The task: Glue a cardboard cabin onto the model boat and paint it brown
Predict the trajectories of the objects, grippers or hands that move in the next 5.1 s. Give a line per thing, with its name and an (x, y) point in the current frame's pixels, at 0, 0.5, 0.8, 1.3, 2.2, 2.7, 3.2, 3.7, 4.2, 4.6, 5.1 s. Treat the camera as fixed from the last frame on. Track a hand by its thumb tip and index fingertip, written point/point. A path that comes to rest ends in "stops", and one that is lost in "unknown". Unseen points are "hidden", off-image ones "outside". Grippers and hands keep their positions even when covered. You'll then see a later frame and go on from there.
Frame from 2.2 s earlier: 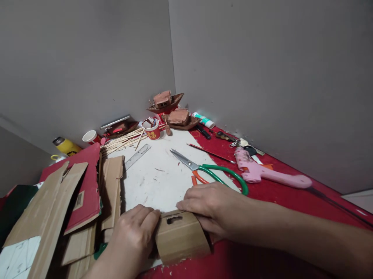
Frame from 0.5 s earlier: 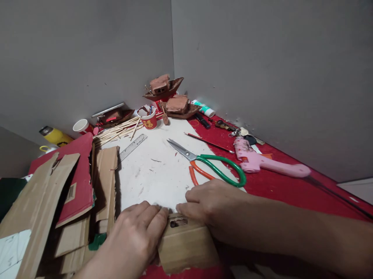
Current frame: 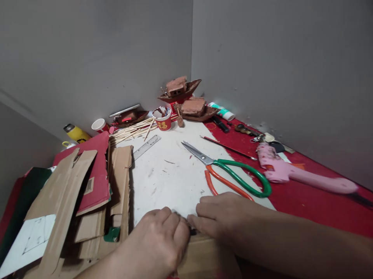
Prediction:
model boat with cardboard cabin: (201, 254) (202, 235) (189, 219) (188, 215) (187, 224) (188, 226) (198, 249) (202, 254) (197, 235) (180, 203) (138, 199)
left hand: (181, 230)/(186, 231) (171, 225)/(174, 227) (160, 205)/(167, 211) (150, 190)/(155, 183) (161, 209)/(175, 201) (165, 210)/(177, 210) (168, 223)/(175, 235) (170, 230)/(177, 237) (168, 223)/(178, 205) (151, 183)/(170, 173) (124, 166)/(155, 171)
right hand: (207, 222)/(207, 237) (211, 218)/(206, 230) (204, 198)/(199, 205) (205, 194)/(192, 195) (204, 203)/(213, 215) (203, 203)/(204, 207) (208, 219)/(212, 231) (212, 223)/(215, 234) (212, 210)/(211, 222) (196, 205)/(186, 197) (212, 179)/(217, 179)

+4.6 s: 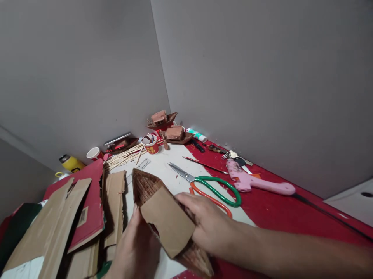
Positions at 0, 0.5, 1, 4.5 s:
model boat with cardboard cabin: (168, 222) (132, 221) (124, 216) (101, 233)
scissors with green and orange handles: (193, 180) (191, 181) (191, 181) (169, 212)
left hand: (142, 203)/(158, 193) (119, 191)/(145, 194) (113, 190)/(135, 190) (58, 236)/(80, 212)
right hand: (183, 222)/(173, 216) (195, 197)/(199, 196) (207, 191)/(192, 176) (188, 216)/(191, 214)

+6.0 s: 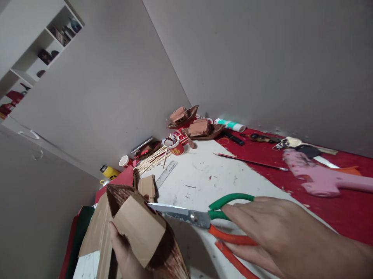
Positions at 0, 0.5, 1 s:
left hand: (117, 222)/(129, 205) (120, 212)/(132, 198) (110, 227)/(123, 206)
right hand: (231, 235)/(238, 233) (230, 227)/(237, 224) unknown

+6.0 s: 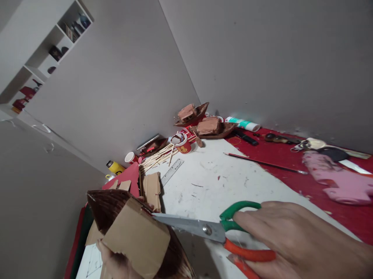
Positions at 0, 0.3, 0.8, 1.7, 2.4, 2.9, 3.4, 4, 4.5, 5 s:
model boat with cardboard cabin: (139, 240) (139, 237) (142, 235) (146, 233) (147, 230) (148, 216) (175, 216) (207, 243) (230, 275) outside
scissors with green and orange handles: (219, 232) (217, 229) (215, 228) (218, 226) (218, 222) (225, 214) (231, 206) (236, 206) stops
left hand: (95, 231)/(107, 212) (102, 234)/(101, 221) unknown
right hand: (233, 245)/(252, 246) (233, 242)/(248, 242) (234, 242)/(248, 243) (231, 242)/(245, 242) (233, 237)/(242, 237) unknown

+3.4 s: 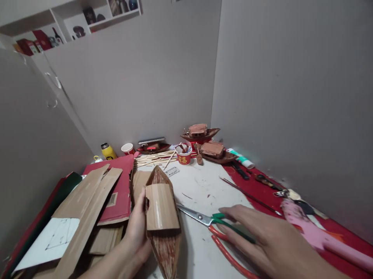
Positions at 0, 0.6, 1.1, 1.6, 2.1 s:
model boat with cardboard cabin: (162, 213) (197, 245) outside outside outside
left hand: (148, 188)/(162, 191) (184, 209)/(199, 216) (219, 232)/(217, 219) (210, 242)/(220, 244) (203, 233)/(237, 259)
right hand: (223, 225)/(220, 221) (216, 236)/(216, 241) (241, 239)/(220, 223) (237, 252)/(225, 247) (231, 234)/(221, 232)

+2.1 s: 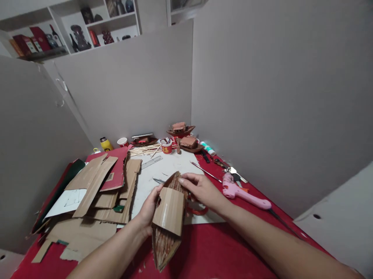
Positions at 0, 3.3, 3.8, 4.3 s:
model boat with cardboard cabin: (170, 215) (168, 185) stops
red and green cardboard sheet with brown back: (91, 177) (53, 160) (91, 162) (157, 159)
left hand: (165, 183)/(181, 194) (14, 198)/(12, 194) (49, 196)/(48, 192) (115, 171)/(115, 168)

